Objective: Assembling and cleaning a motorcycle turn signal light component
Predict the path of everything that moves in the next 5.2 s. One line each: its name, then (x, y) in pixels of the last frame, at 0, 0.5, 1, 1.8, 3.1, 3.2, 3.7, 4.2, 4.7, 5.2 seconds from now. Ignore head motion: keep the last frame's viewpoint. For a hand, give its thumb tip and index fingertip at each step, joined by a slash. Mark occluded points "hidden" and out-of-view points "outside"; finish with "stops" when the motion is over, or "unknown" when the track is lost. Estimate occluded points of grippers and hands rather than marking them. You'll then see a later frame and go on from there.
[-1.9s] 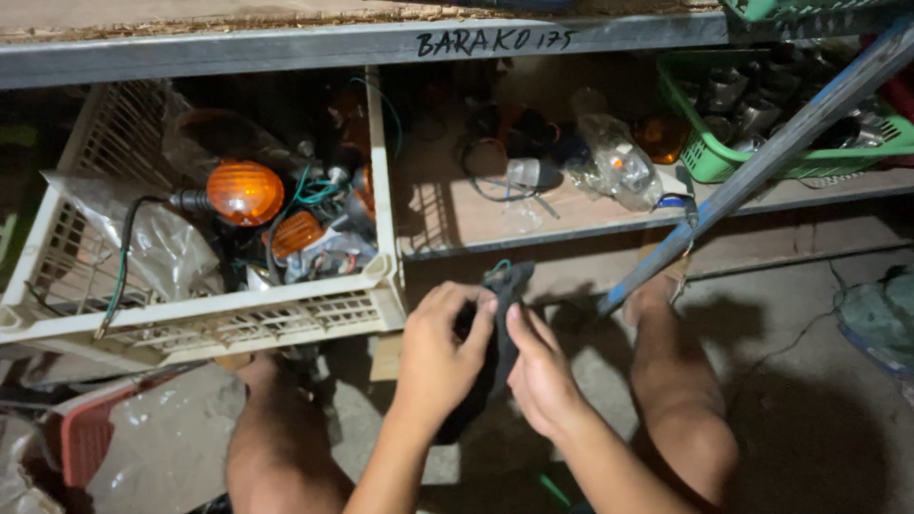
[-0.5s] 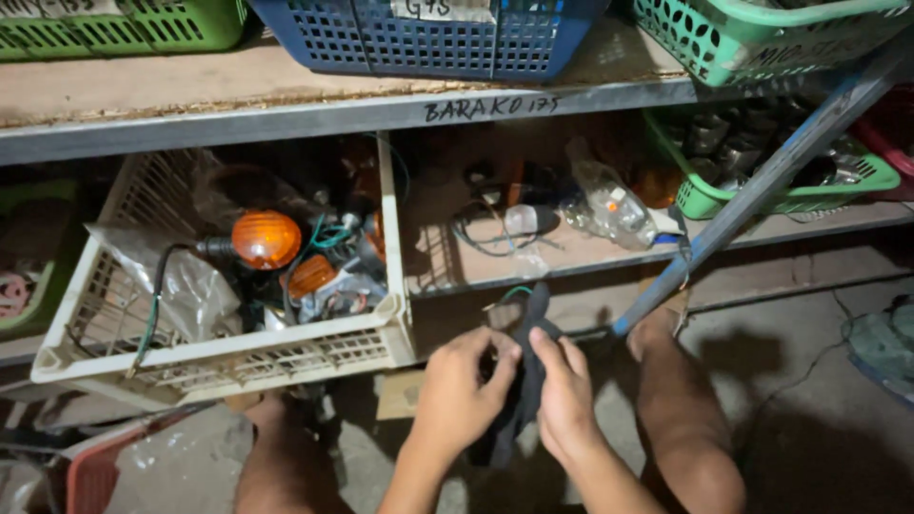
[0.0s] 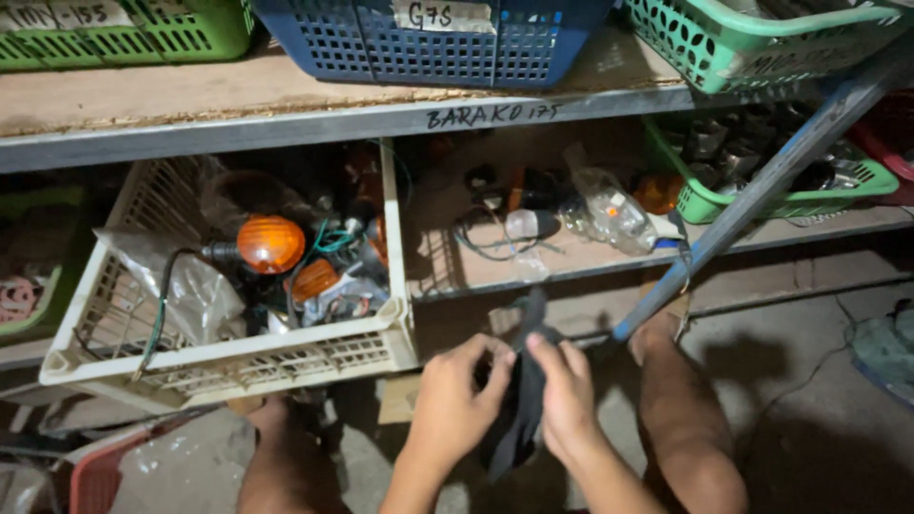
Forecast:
dark gray cloth: (526, 385) (529, 392) (529, 381) (526, 397) (530, 399) (526, 403) (518, 410) (515, 414) (521, 408) (551, 367)
left hand: (504, 364)/(503, 361) (503, 364)/(503, 361) (492, 352)/(494, 348) (504, 368)/(505, 359) (498, 365)/(497, 362) (494, 365)/(493, 362) (501, 371)/(490, 376) (495, 362)/(489, 361) (503, 366)/(492, 370) (510, 375)/(503, 372)
right hand: (539, 345)/(527, 345) (542, 338)/(530, 335) (548, 337)/(519, 338) (532, 342)/(520, 335) (543, 341)/(520, 324) (525, 356)/(505, 346) (521, 362)/(511, 358) (518, 365)/(505, 356) (527, 357)/(520, 353) (578, 316)/(572, 306)

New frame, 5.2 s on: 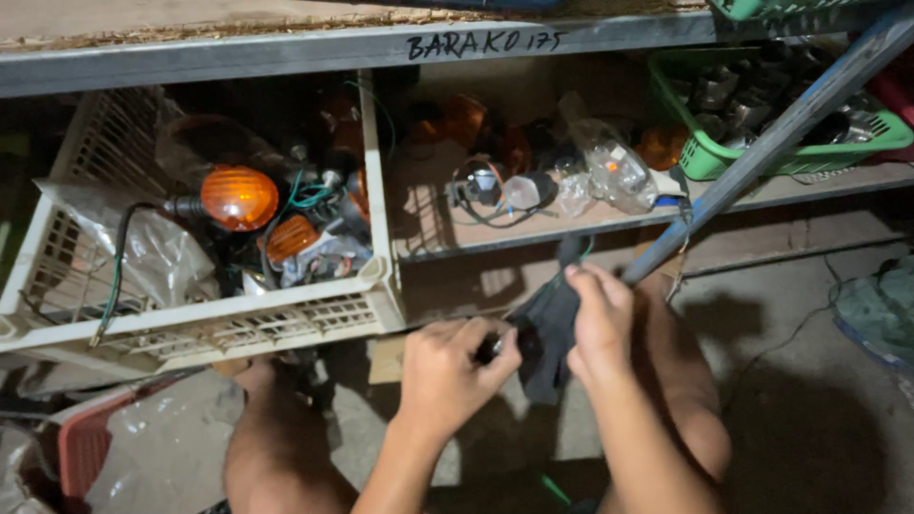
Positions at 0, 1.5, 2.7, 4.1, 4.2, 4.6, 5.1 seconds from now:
dark gray cloth: (547, 328) (525, 359) (499, 372) (519, 339) (520, 340) (530, 348) (524, 351)
small black turn signal with amber lens and green wire: (488, 347) (470, 338) (472, 289) (501, 310) (503, 309) (494, 303) (495, 304)
left hand: (507, 338)/(499, 335) (493, 331)/(492, 326) (471, 300)/(468, 272) (516, 335)/(494, 286) (518, 336)/(496, 285) (503, 328)/(483, 283) (503, 329)/(484, 285)
right hand: (577, 276)/(570, 265) (545, 289)/(525, 293) (509, 314)/(498, 271) (526, 296)/(514, 293) (531, 287)/(516, 284) (512, 307)/(516, 278) (518, 308)/(513, 282)

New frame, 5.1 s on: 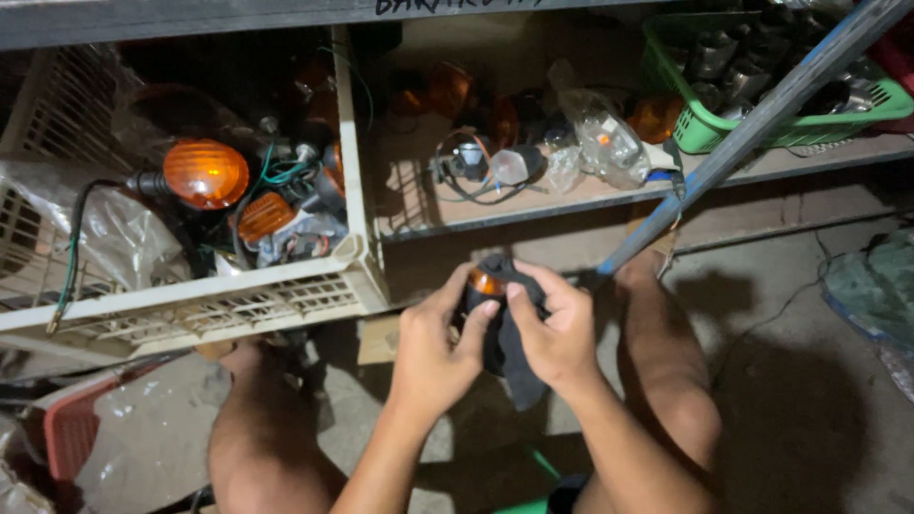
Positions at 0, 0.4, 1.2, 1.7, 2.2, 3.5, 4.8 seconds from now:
dark gray cloth: (514, 336) (524, 339) (543, 321) (520, 293) (537, 322) hidden (544, 356)
small black turn signal with amber lens and green wire: (484, 287) (486, 283) (502, 297) (518, 306) (511, 294) (552, 329) (514, 294)
left hand: (492, 313)/(473, 268) (492, 306)/(479, 260) (511, 327)/(494, 280) (530, 317)/(516, 304) (529, 317)/(516, 270) (540, 365)/(552, 294) (493, 300)/(514, 295)
right hand: (508, 292)/(503, 265) (534, 274)/(510, 258) (592, 239)/(566, 218) (536, 273)/(507, 285) (565, 246)/(523, 236) (600, 259)/(573, 294) (567, 247)/(554, 258)

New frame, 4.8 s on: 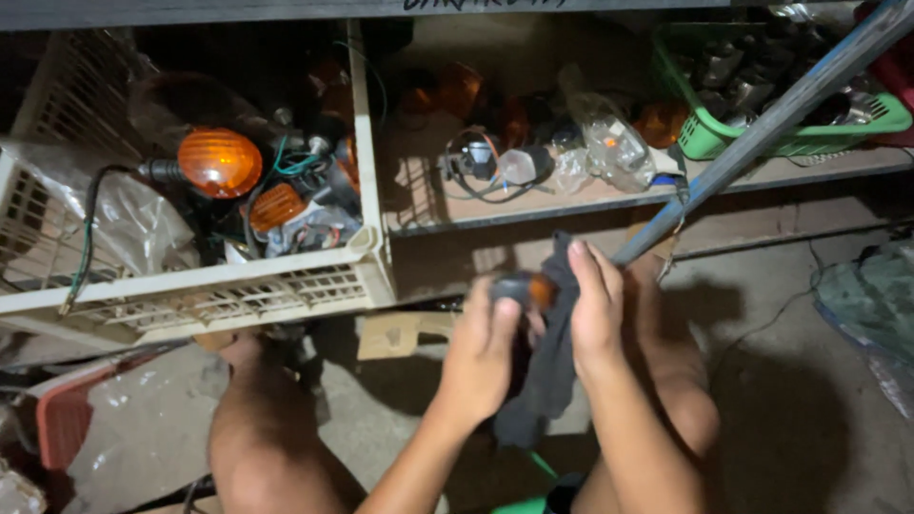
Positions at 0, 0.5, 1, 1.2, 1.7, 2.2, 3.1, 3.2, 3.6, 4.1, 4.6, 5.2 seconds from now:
dark gray cloth: (548, 354) (518, 393) (484, 382) (422, 311) (406, 251) (544, 306) (550, 290) (550, 290) (552, 296) (542, 329) (527, 364) (528, 290)
small black turn signal with amber lens and green wire: (521, 291) (495, 271) (425, 234) (327, 160) (274, 176) (292, 196) stops
black turn signal with clear lens: (524, 166) (524, 166) (524, 166) (524, 166) (524, 166) (524, 166) (533, 188) (535, 195) (541, 200) (514, 244) (499, 256) (494, 269)
left hand: (502, 297)/(521, 293) (502, 297)/(503, 268) (421, 278)/(398, 273) (328, 213)/(302, 204) (246, 168)/(245, 155) (527, 254)/(527, 246) (544, 235)/(510, 196) (544, 236)/(511, 198) (549, 241)/(510, 220) (505, 253)/(493, 215) (539, 295)/(486, 219) (527, 323)/(485, 230)
right hand: (574, 247)/(560, 258) (485, 323)/(482, 325) (446, 307)/(442, 295) (366, 247)/(361, 221) (355, 177)/(353, 158) (584, 231)/(556, 234) (545, 222)/(570, 190) (548, 225)/(570, 189) (552, 228)/(567, 201) (541, 270)/(547, 243) (523, 275)/(508, 255) (552, 276)/(550, 223)

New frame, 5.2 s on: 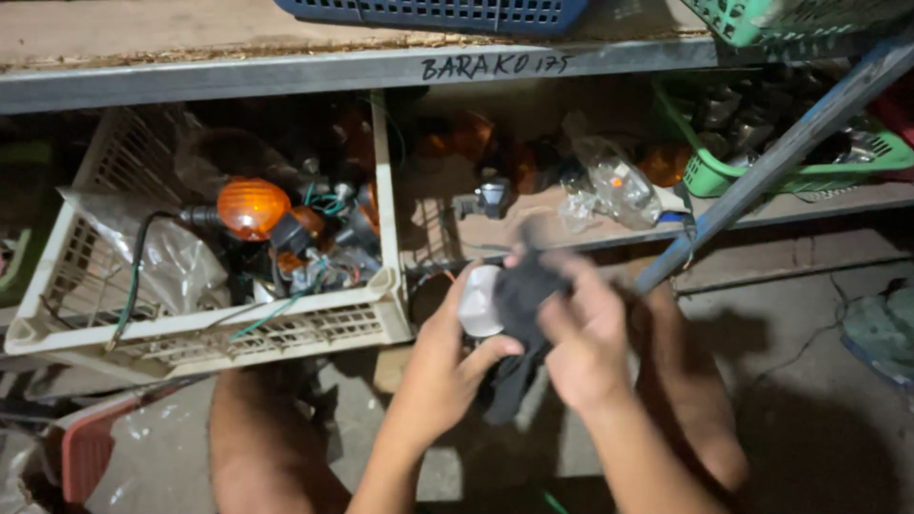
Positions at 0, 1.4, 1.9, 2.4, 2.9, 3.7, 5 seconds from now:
dark gray cloth: (521, 321) (538, 331) (533, 335) (557, 333) (558, 331) (547, 335) (547, 336)
black turn signal with clear lens: (490, 301) (505, 312) (499, 305) (510, 320) (507, 315) (483, 299) (492, 291)
left hand: (521, 352)/(482, 264) (491, 323)/(502, 276) (473, 314)/(500, 273) (468, 315)/(514, 286) (478, 314)/(512, 275) (431, 296)/(486, 294) (483, 298)/(460, 269)
right hand: (543, 308)/(542, 257) (536, 322)/(531, 305) (510, 342)/(521, 290) (553, 309)/(549, 297) (552, 309)/(571, 288) (478, 340)/(506, 277) (566, 331)/(535, 248)

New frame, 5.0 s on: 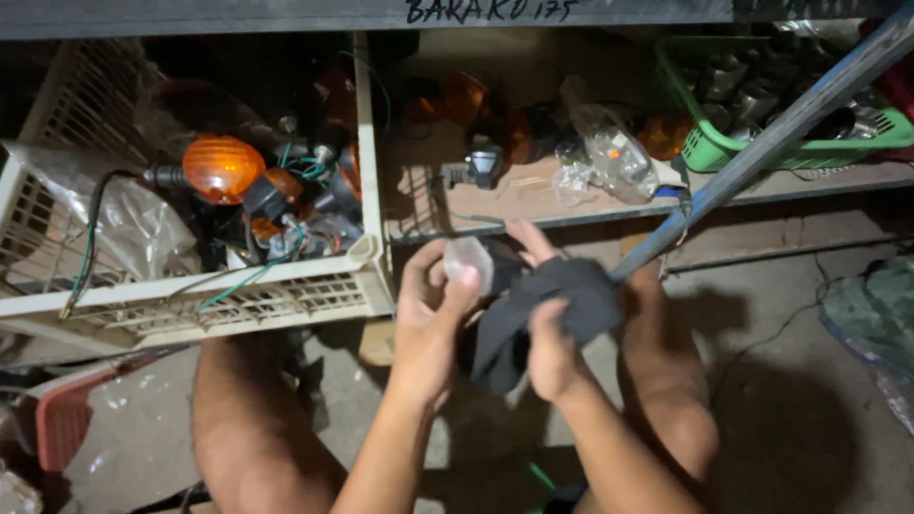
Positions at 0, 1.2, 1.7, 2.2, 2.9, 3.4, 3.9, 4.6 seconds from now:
black turn signal with clear lens: (478, 267) (488, 278) (486, 270) (479, 287) (483, 293) (487, 275) (489, 279) (470, 261)
left hand: (469, 275)/(445, 245) (487, 291)/(471, 246) (458, 282)/(455, 237) (491, 291)/(465, 239) (455, 282)/(462, 244) (486, 286)/(477, 250) (509, 314)/(476, 243) (420, 257)/(467, 246)
right hand: (557, 308)/(524, 222) (531, 268)/(528, 269) (526, 270)/(523, 268) (486, 294)/(473, 259) (514, 313)/(490, 237) (507, 275)/(516, 271) (525, 278)/(509, 255) (573, 280)/(544, 248)

